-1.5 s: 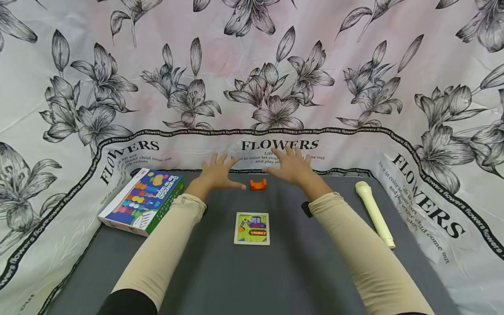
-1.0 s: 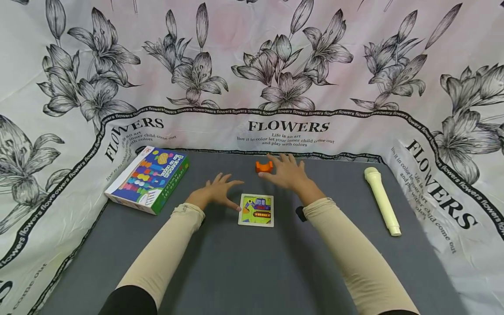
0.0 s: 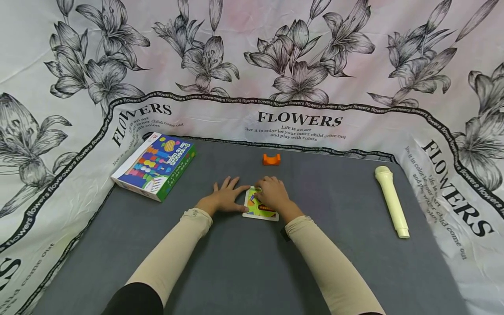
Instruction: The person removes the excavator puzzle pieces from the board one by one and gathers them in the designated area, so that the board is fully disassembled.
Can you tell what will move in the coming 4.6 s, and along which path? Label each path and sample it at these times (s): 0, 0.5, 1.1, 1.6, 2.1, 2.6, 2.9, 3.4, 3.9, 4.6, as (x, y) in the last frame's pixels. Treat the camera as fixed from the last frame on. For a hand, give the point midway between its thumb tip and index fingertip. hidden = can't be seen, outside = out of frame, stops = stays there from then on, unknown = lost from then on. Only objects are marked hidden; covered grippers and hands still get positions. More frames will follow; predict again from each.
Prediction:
green corner puzzle piece with excavator arm: (253, 192) (252, 193) (252, 193) (256, 189) (285, 192) (287, 195) stops
right hand: (258, 191) (257, 192) (259, 189) (264, 184) (291, 186) (293, 190) (292, 190) (268, 191) (263, 192) (263, 192)

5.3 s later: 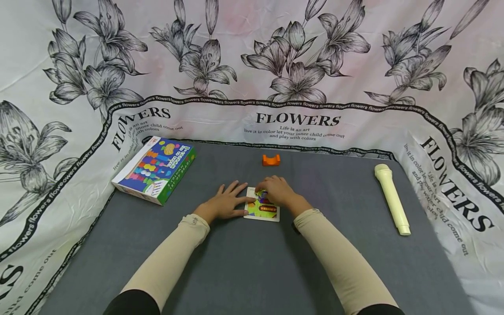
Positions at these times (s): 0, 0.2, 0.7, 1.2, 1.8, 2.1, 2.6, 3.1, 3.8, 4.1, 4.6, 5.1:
green and purple edge puzzle piece: (261, 194) (261, 194) (261, 193) (263, 193) (272, 191) (290, 191) (298, 198) (298, 198) hidden hidden hidden (300, 198)
green and purple corner puzzle piece: (273, 195) (273, 195) (273, 195) (273, 195) (273, 195) (273, 195) (273, 195) (273, 195) (275, 195) (274, 195) (275, 194) (298, 193)
right hand: (262, 193) (262, 193) (264, 191) (265, 189) (276, 186) (293, 188) (302, 195) (296, 194) (275, 195) (274, 195) (277, 195) (300, 194)

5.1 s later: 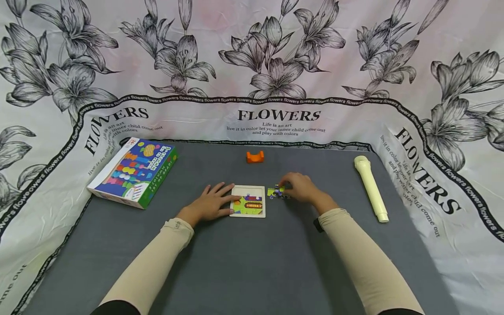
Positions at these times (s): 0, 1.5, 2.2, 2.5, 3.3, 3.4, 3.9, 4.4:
green and purple corner puzzle piece: (282, 189) (283, 192) (298, 195) stops
right hand: (285, 189) (281, 190) (241, 198) stops

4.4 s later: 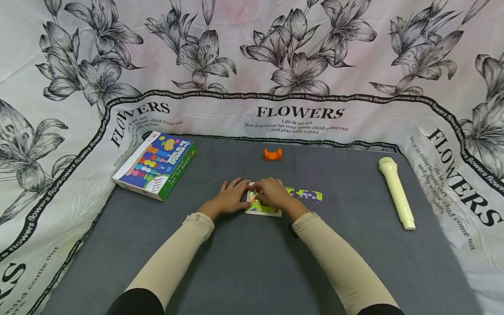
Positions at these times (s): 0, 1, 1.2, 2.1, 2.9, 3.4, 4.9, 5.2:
green puzzle piece with orange bucket: (254, 196) (256, 195) (259, 194) (289, 203) hidden hidden hidden hidden
right hand: (257, 192) (260, 191) (265, 189) (292, 198) (269, 193) stops

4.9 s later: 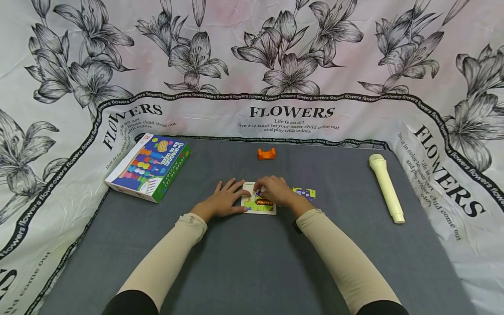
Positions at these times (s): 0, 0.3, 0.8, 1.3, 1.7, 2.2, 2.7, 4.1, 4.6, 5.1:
purple and red center puzzle piece: (259, 197) (259, 197) (259, 198) (258, 197) (258, 197) (259, 197) (259, 196) (258, 193) (260, 190) (262, 185)
right hand: (261, 191) (260, 191) (259, 191) (258, 192) (258, 191) (257, 190) (258, 188) (260, 185) (264, 185) (267, 182)

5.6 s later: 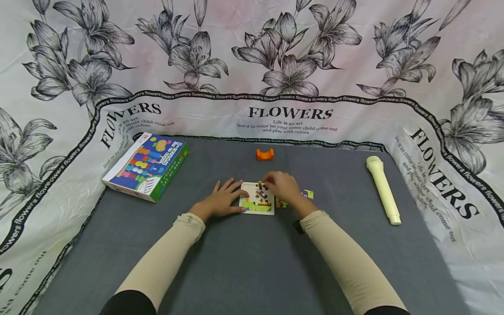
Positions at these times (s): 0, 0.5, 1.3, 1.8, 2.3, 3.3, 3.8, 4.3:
purple and red center puzzle piece: (262, 186) (289, 193) (296, 202) (294, 203) hidden hidden hidden hidden
purple and red edge puzzle piece: (265, 196) (265, 196) (265, 196) (265, 196) (264, 194) (263, 194) (263, 192) (292, 194)
right hand: (268, 183) (297, 191) (303, 199) (298, 196) (268, 192) (262, 194) (262, 191) (289, 194)

